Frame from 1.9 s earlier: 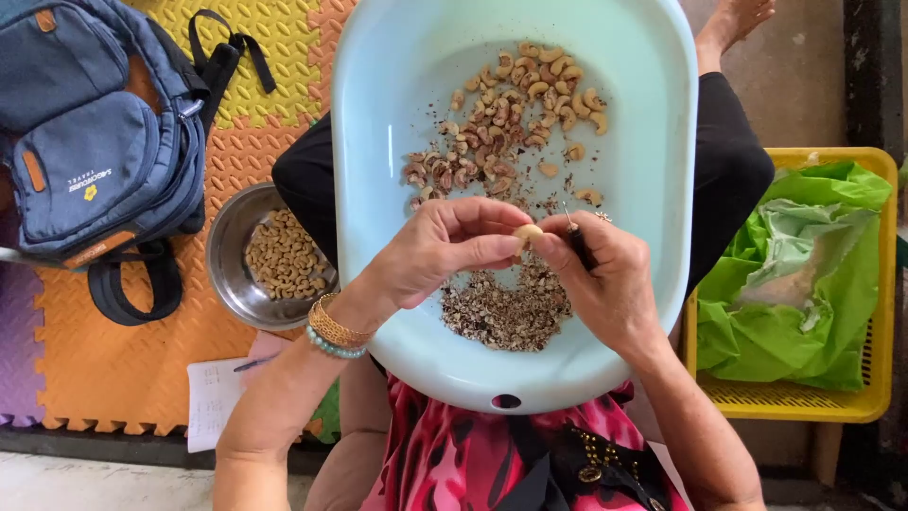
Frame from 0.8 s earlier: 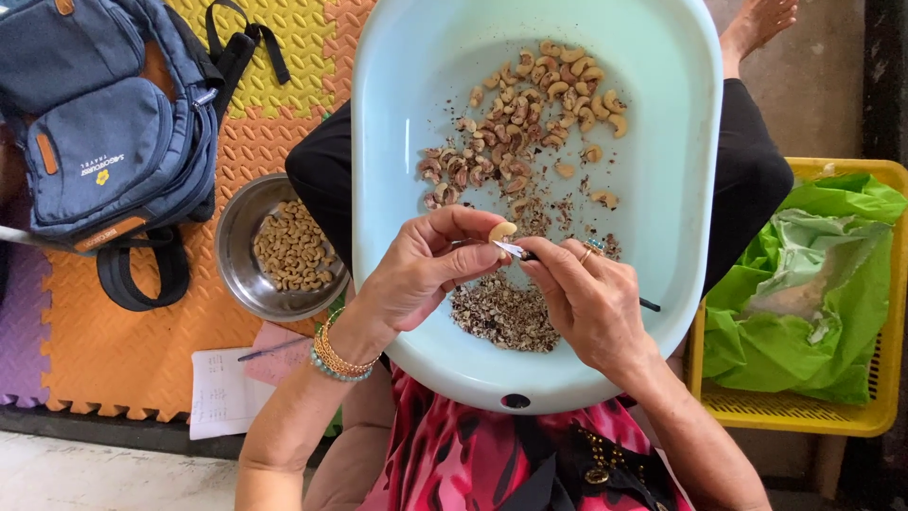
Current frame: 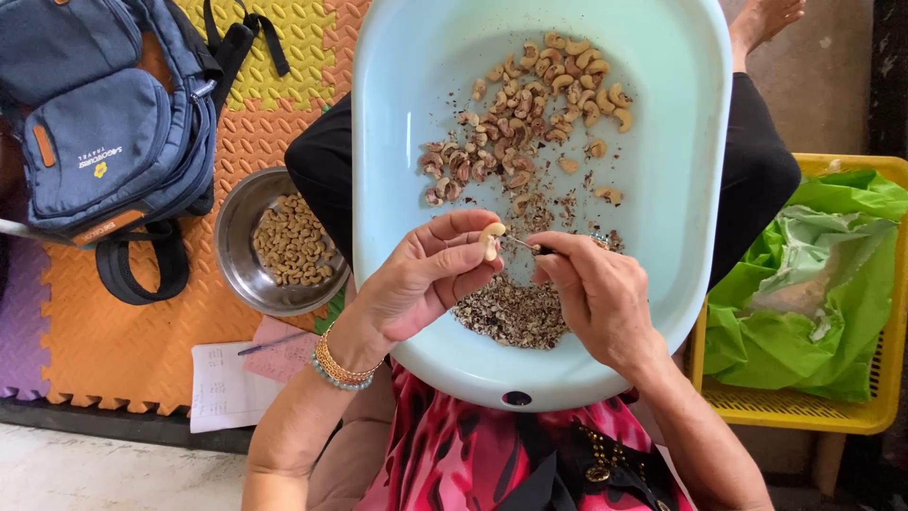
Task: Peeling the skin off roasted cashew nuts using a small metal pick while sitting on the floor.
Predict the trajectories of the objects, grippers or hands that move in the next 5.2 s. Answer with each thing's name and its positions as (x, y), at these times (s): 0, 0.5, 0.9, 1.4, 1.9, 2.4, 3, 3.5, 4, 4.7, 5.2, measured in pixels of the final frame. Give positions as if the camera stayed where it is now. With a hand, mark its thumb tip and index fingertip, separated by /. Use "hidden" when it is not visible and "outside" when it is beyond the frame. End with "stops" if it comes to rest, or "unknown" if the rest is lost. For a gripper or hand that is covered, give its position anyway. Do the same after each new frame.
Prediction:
small black-handled peeling knife: (570, 260) (577, 268) (575, 271) (576, 271) (579, 270) (579, 273) (586, 274) (588, 276) (587, 273) stops
left hand: (479, 249)/(493, 222) (479, 250)/(495, 227) (480, 254)/(495, 228) (486, 257)/(496, 229) (490, 251)/(495, 220) (482, 252)/(497, 224) (494, 267)/(498, 228) (494, 268)/(498, 233) (490, 266)/(499, 240) (489, 269)/(498, 233) (484, 273)/(494, 236)

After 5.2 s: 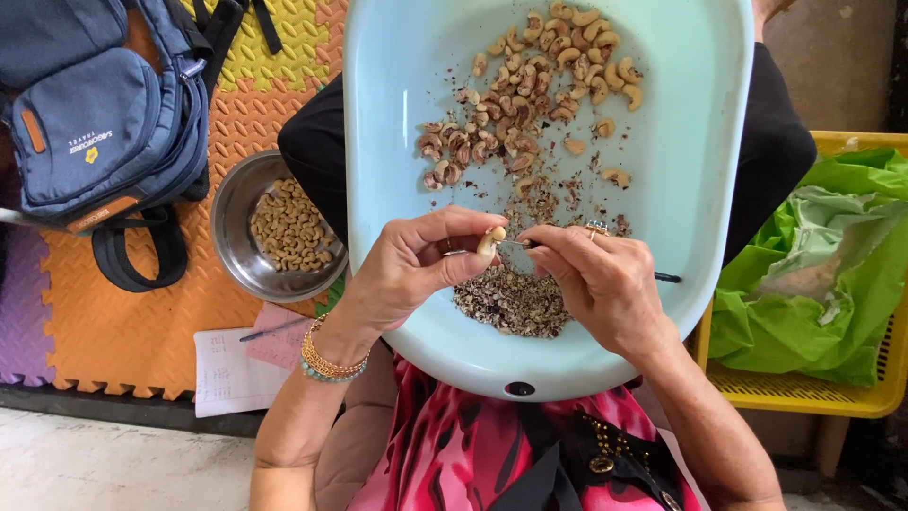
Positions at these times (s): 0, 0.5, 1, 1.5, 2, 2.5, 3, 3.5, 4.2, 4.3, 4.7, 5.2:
small black-handled peeling knife: (590, 258) (545, 257) (590, 263) (587, 261) (597, 256) (591, 257) (586, 262) (556, 248) (561, 238) (583, 263) (579, 272) (586, 266)

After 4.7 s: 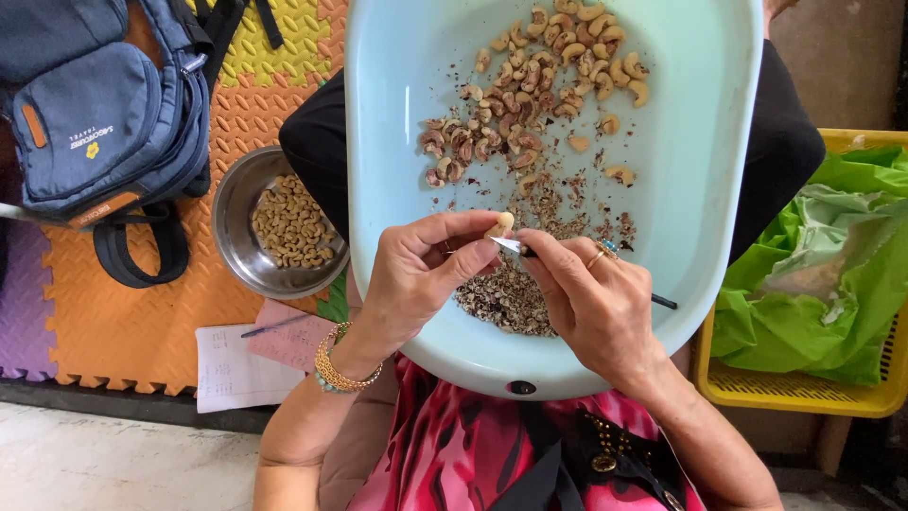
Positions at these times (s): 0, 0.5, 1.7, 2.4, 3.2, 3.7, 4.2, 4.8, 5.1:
cashew nut: (501, 224) (501, 227) (495, 245) (494, 231) (495, 237) (493, 240) (490, 234) (491, 235) (494, 243)
left hand: (496, 248)/(500, 219) (499, 253)/(500, 224) (491, 258)/(499, 238) (482, 243)/(490, 226) (481, 247)/(487, 231) (479, 249)/(487, 233) (479, 245)/(487, 234) (483, 245)/(491, 236) (484, 250)/(490, 241)
right hand: (533, 254)/(522, 235) (542, 249)/(528, 230) (541, 255)/(522, 236) (540, 259)/(522, 241) (532, 259)/(517, 243) (546, 254)/(522, 238) (535, 261)/(520, 240) (539, 257)/(521, 239) (550, 249)/(524, 227)

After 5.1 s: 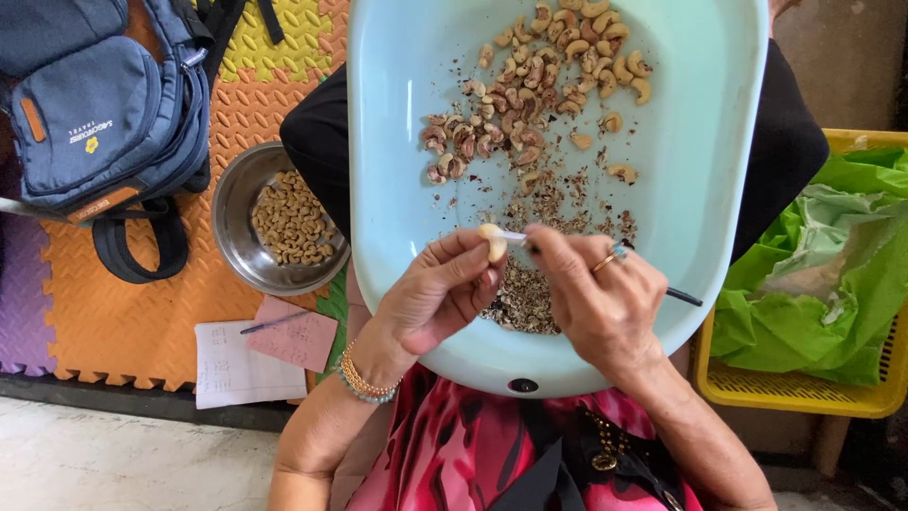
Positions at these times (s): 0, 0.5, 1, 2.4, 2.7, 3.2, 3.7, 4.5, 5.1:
small black-handled peeling knife: (597, 265) (589, 272) (604, 264) (612, 258) (711, 270) (716, 271) (640, 223) (682, 225) (619, 253)
cashew nut: (495, 240) (495, 240) (497, 247) (269, 208) hidden hidden hidden hidden hidden
cashew nut: hidden hidden hidden hidden hidden hidden (590, 205) (571, 232) (557, 253)
left hand: (485, 247)/(491, 238) (484, 250)/(496, 243) (485, 256)/(497, 248) (274, 211)/(263, 208) (329, 130)/(315, 99) (618, 85)/(618, 83) (582, 202)/(595, 199) (566, 280)/(578, 284) (551, 257)/(574, 233)
right hand: (552, 246)/(526, 225) (542, 261)/(526, 244) (558, 247)/(541, 226) (585, 272)/(577, 248) (708, 257)/(698, 247) (717, 257)/(703, 242) (595, 219)/(616, 193) (643, 211)/(645, 196) (565, 237)/(564, 227)

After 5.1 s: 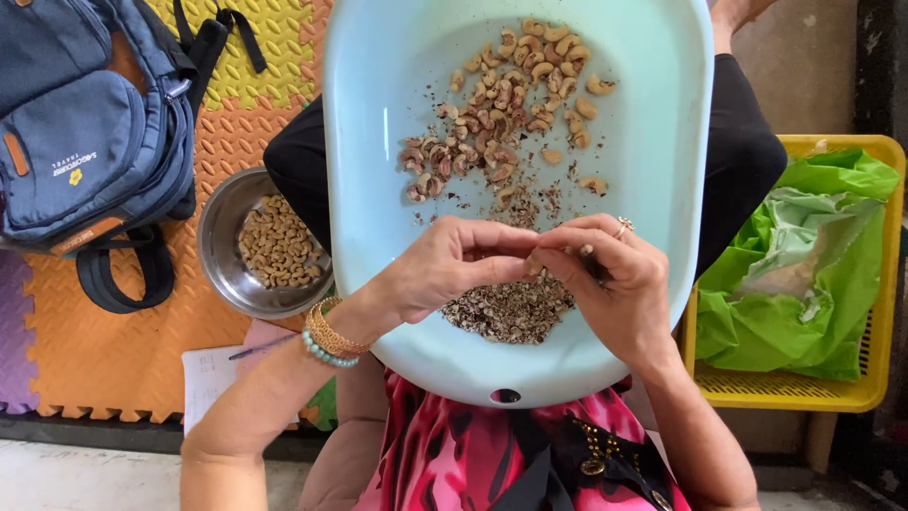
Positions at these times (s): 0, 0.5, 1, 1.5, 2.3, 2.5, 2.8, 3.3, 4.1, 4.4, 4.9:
small black-handled peeling knife: (592, 261) (590, 264) (560, 269) (545, 267) (531, 267) (529, 268) (550, 273) (550, 278) (552, 296) stops
cashew nut: (533, 264) (523, 264) (504, 266) (478, 261) (486, 258) (488, 261) (485, 251) (497, 282) (467, 275) stops
left hand: (528, 268)/(549, 244) (527, 292)/(532, 245) (506, 288)/(507, 251) (472, 275)/(478, 241) (483, 284)/(486, 239) (488, 279)/(491, 242) (486, 263)/(484, 239) (490, 313)/(497, 259) (470, 296)/(476, 260) stops
right hand: (540, 248)/(538, 239) (529, 258)/(533, 251) (517, 270)/(517, 268) (527, 268)/(515, 255) (514, 271)/(497, 242) (514, 270)/(495, 248) (513, 271)/(510, 239) (510, 280)/(505, 271) (513, 295)/(495, 279) (503, 292)/(486, 277) (505, 293)/(491, 280)

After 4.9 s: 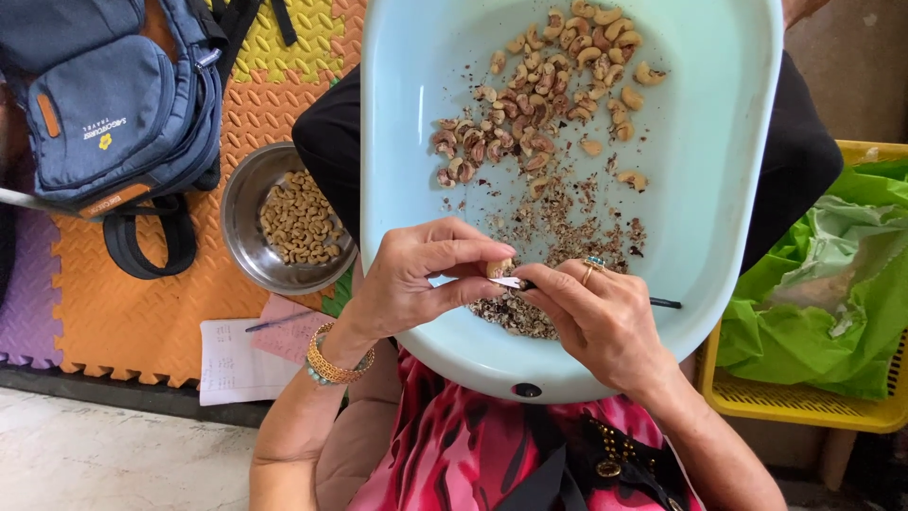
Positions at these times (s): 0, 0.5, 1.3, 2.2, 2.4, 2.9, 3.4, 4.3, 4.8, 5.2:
left hand: (498, 289)/(508, 250) (494, 278)/(503, 239) (495, 281)/(504, 246) (496, 278)/(503, 242) (496, 277)/(503, 241) stops
right hand: (535, 287)/(522, 272) (539, 278)/(526, 268) (536, 282)/(525, 274) (537, 274)/(523, 262) (537, 274)/(527, 264) (543, 271)/(533, 262) (536, 272)/(525, 261) (541, 270)/(533, 261) stops

